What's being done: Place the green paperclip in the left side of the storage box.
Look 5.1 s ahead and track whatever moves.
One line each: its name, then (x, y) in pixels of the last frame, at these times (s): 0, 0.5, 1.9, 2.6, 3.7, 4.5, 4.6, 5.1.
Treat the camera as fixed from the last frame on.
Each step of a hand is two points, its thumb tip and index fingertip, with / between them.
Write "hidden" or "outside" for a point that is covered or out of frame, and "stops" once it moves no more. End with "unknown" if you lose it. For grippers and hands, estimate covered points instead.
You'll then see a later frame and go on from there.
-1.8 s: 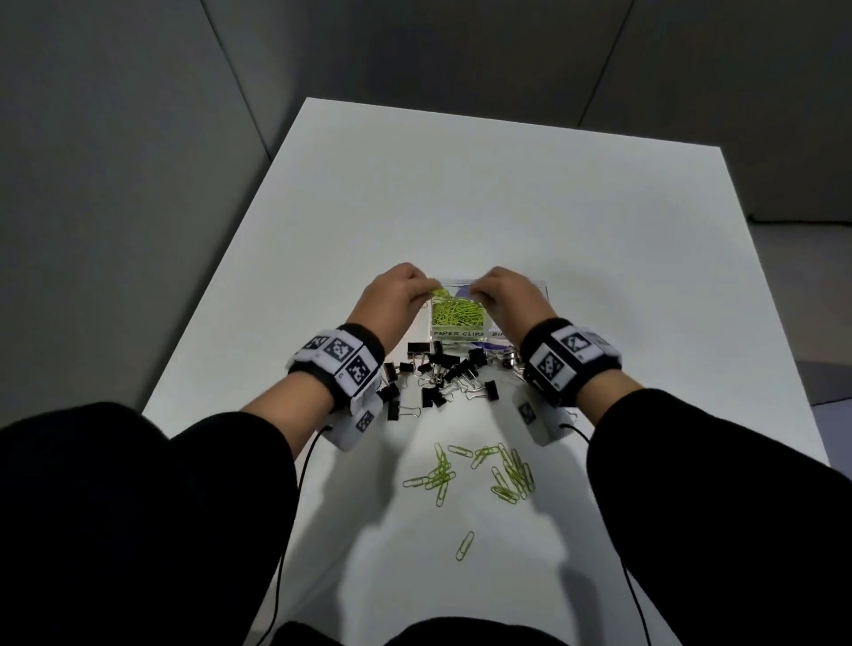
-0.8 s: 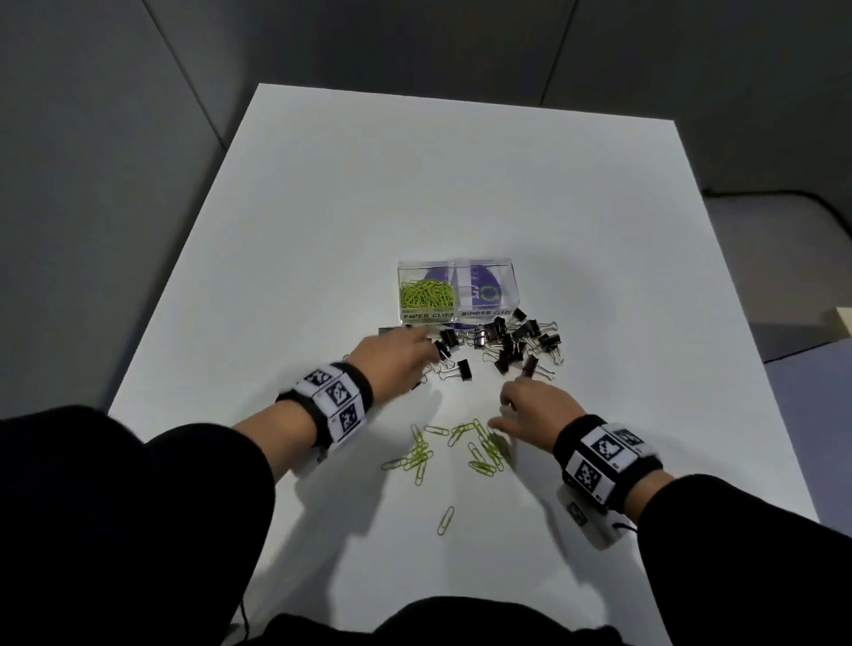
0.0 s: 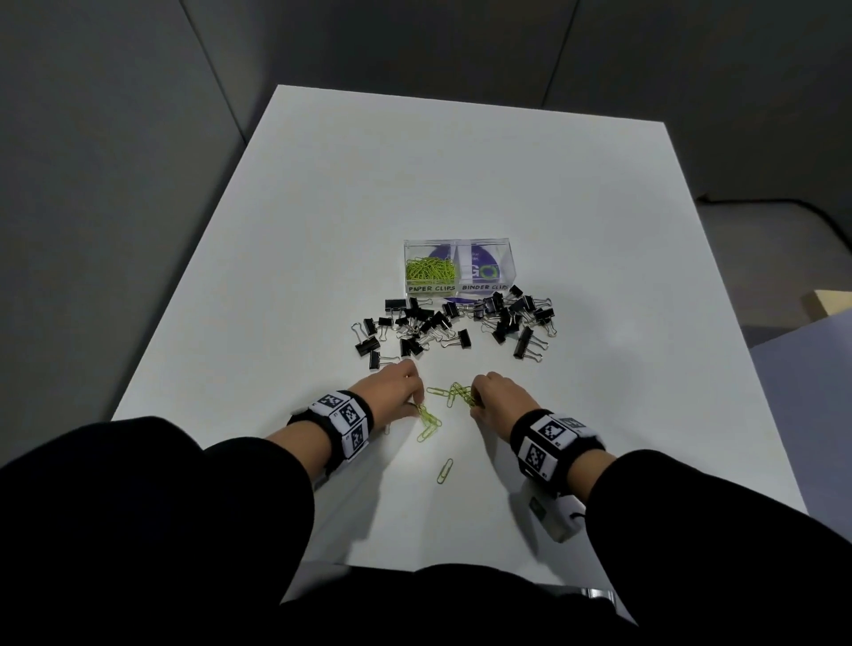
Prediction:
small bunch of green paperclips: (426, 421) (429, 424) (429, 424) (429, 424) (433, 420) (413, 383) (411, 379) hidden
left hand: (420, 409)/(419, 396) (423, 402)/(422, 394) (378, 396)/(384, 397) (407, 411)/(404, 406) (437, 415)/(429, 407) (400, 384)/(409, 384) (407, 376)/(404, 384) (382, 383)/(385, 389)
right hand: (473, 404)/(478, 393) (492, 400)/(481, 390) (530, 379)/(526, 377) (492, 399)/(501, 398) (490, 386)/(509, 391) (458, 382)/(468, 377) (463, 379)/(470, 378) (481, 356)/(483, 357)

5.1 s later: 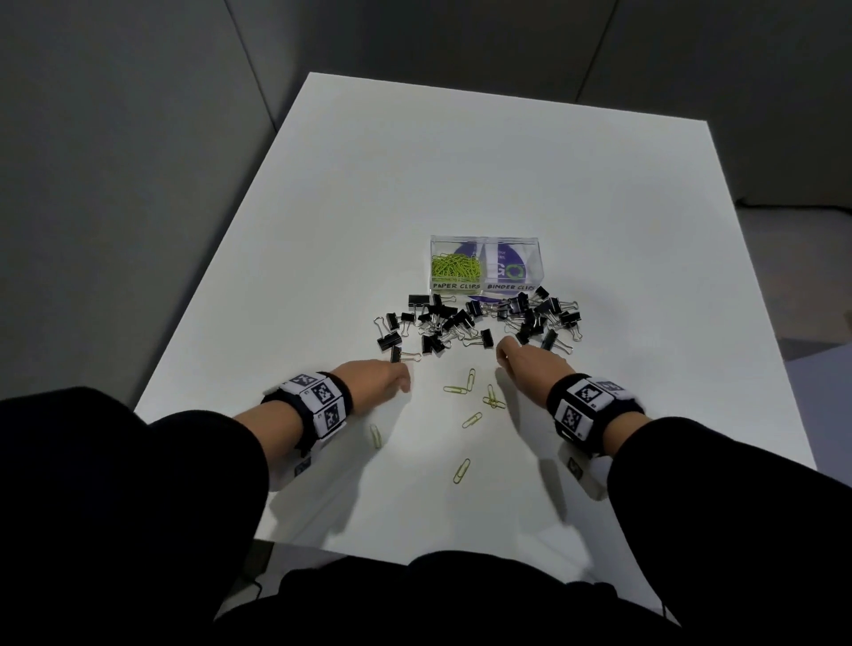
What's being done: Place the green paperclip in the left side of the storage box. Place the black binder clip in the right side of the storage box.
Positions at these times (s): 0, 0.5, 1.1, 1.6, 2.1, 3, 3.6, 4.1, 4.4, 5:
green paperclip: (455, 390) (455, 390) (455, 390) (461, 387) (466, 385) (432, 419) (428, 413) hidden hidden hidden
left hand: (403, 379)/(405, 385) (388, 429)/(382, 423) (438, 373)/(453, 374) (473, 376)/(477, 366) (458, 374)/(454, 367) (431, 414)/(418, 412) (423, 409)/(419, 404) (409, 310)/(408, 311) (421, 260)/(417, 259) (479, 260)/(473, 263)
right hand: (504, 357)/(505, 358) (488, 389)/(507, 393) (492, 398)/(497, 398) (516, 382)/(510, 380) (514, 382)/(514, 396) (489, 424)/(487, 422) (461, 464)/(461, 449) (468, 309)/(470, 316) (464, 246)/(457, 244) (556, 256)/(547, 242)

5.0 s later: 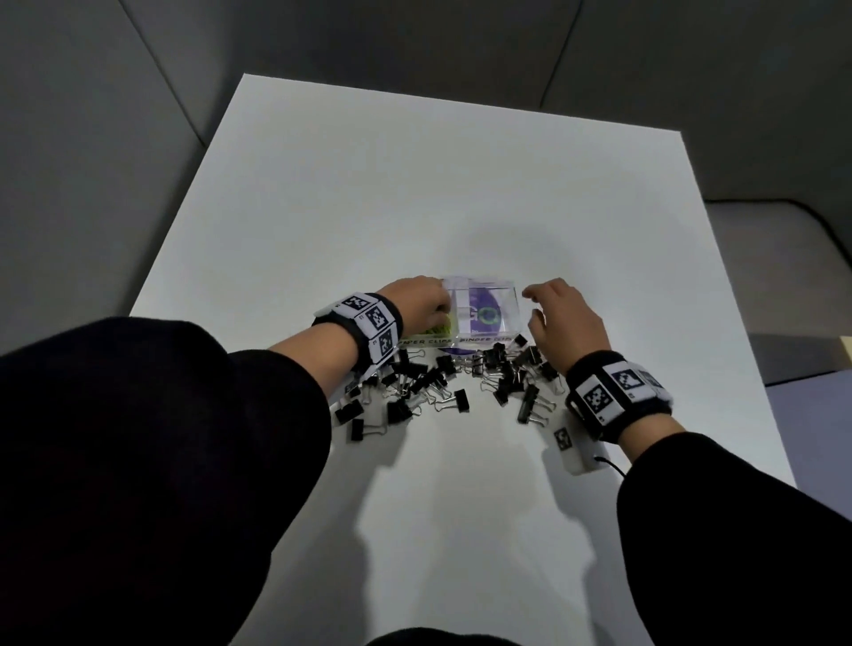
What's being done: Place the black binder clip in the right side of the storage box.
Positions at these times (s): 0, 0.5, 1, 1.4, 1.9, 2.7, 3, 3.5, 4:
black binder clip: (358, 430) (358, 430) (358, 430) (358, 430) (413, 488) hidden hidden hidden hidden
black binder clip: hidden hidden hidden hidden (482, 505) (462, 487) (458, 493) stops
left hand: (449, 313)/(443, 312) (359, 366)/(346, 340) (396, 391)/(396, 349) (418, 419)/(417, 377) (410, 494)/(405, 444) (434, 491)/(440, 451) (434, 484)/(442, 450) (427, 468)/(428, 437) (421, 466)/(431, 445)
right hand: (536, 308)/(525, 289) (505, 385)/(536, 342) (515, 373)/(524, 338) (499, 403)/(500, 373) (484, 464)/(486, 407) (475, 476)/(470, 447) (474, 468)/(468, 444) (491, 459)/(482, 445) (491, 454)/(488, 444)

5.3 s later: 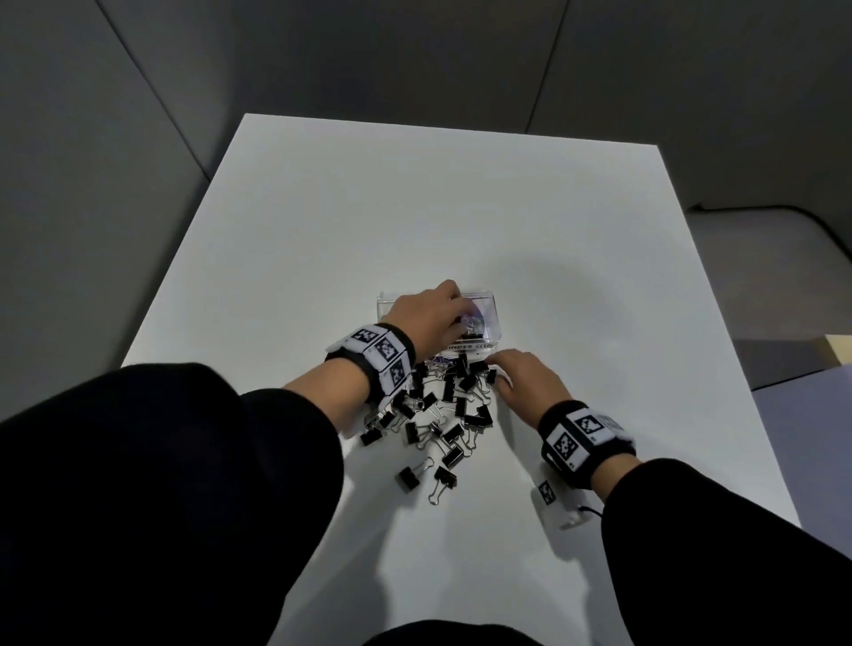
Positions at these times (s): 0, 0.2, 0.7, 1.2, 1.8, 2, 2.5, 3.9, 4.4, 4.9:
left hand: (469, 319)/(474, 306) (417, 364)/(417, 360) (395, 444)/(397, 389) (381, 456)/(388, 414) (383, 407)/(379, 402) (370, 395)/(365, 398) (369, 439)/(334, 445) (395, 433)/(375, 441) (399, 417)/(383, 413) (443, 313)/(440, 306)
right hand: (498, 372)/(485, 357) (477, 390)/(469, 356) (470, 459)/(467, 390) (475, 450)/(474, 407) (485, 420)/(487, 409) (500, 410)/(492, 407) (482, 425)/(497, 432) (481, 449)/(477, 416) (479, 416)/(474, 393) (464, 310)/(467, 288)

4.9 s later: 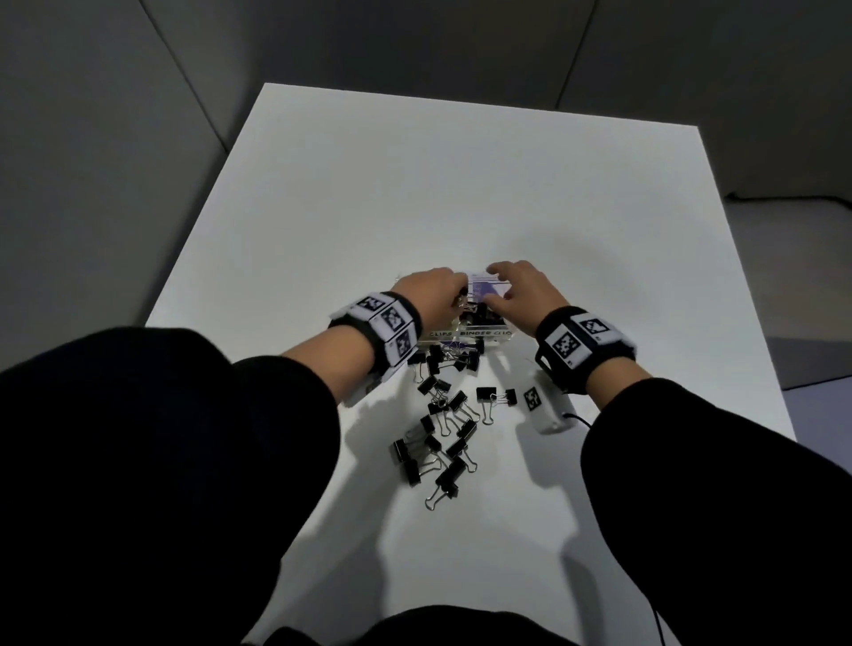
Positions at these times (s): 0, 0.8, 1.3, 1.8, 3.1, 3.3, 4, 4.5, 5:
left hand: (462, 297)/(460, 290) (442, 395)/(448, 358) (423, 437)/(436, 385) (429, 438)/(429, 384) (424, 420)/(423, 385) (436, 417)/(432, 388) (428, 411)/(423, 398) (452, 315)/(459, 307) (494, 299)/(503, 277)
right hand: (484, 295)/(488, 273) (474, 389)/(464, 354) (511, 446)/(510, 380) (492, 434)/(506, 413) (490, 408)/(498, 381) (492, 407)/(500, 399) (473, 408)/(485, 393) (502, 301)/(493, 273) (515, 375)/(508, 359)

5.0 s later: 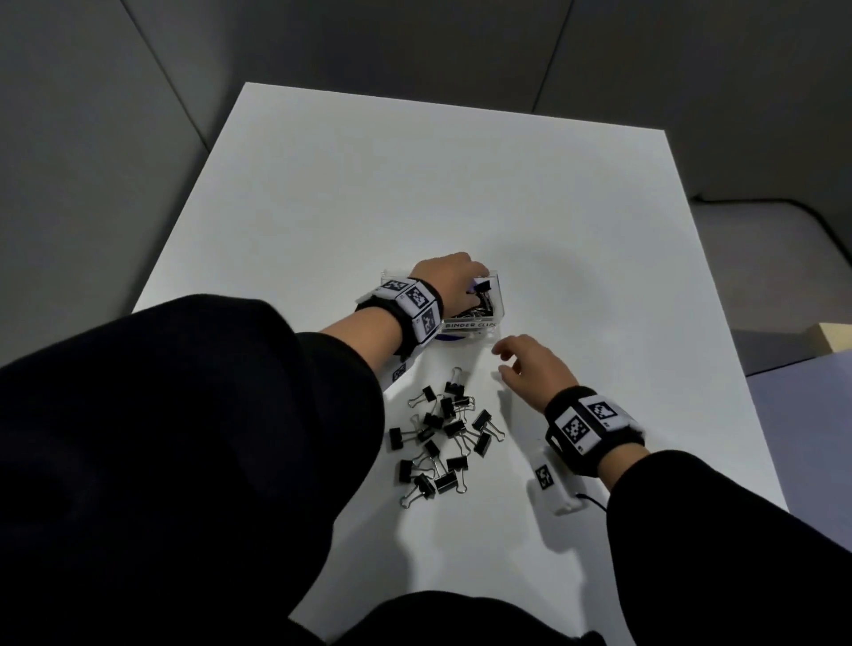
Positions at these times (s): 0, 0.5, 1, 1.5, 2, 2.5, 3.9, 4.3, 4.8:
black binder clip: (405, 470) (405, 470) (405, 470) (405, 470) (405, 470) (405, 470) (397, 467) (397, 456) (407, 345)
left hand: (478, 291)/(486, 271) (428, 397)/(445, 372) (410, 384)/(422, 375) (442, 406)/(418, 405) (406, 393)/(408, 380) (405, 446)/(398, 420) (408, 477)/(394, 445) (399, 469)/(397, 441) (405, 354)/(410, 335)
right hand: (499, 364)/(491, 350) (484, 424)/(485, 403) (513, 404)/(509, 403) (469, 432)/(492, 441) (503, 428)/(493, 411) (442, 481)/(453, 456) (426, 486)/(442, 457) (458, 475)/(458, 452) (485, 355)/(490, 342)

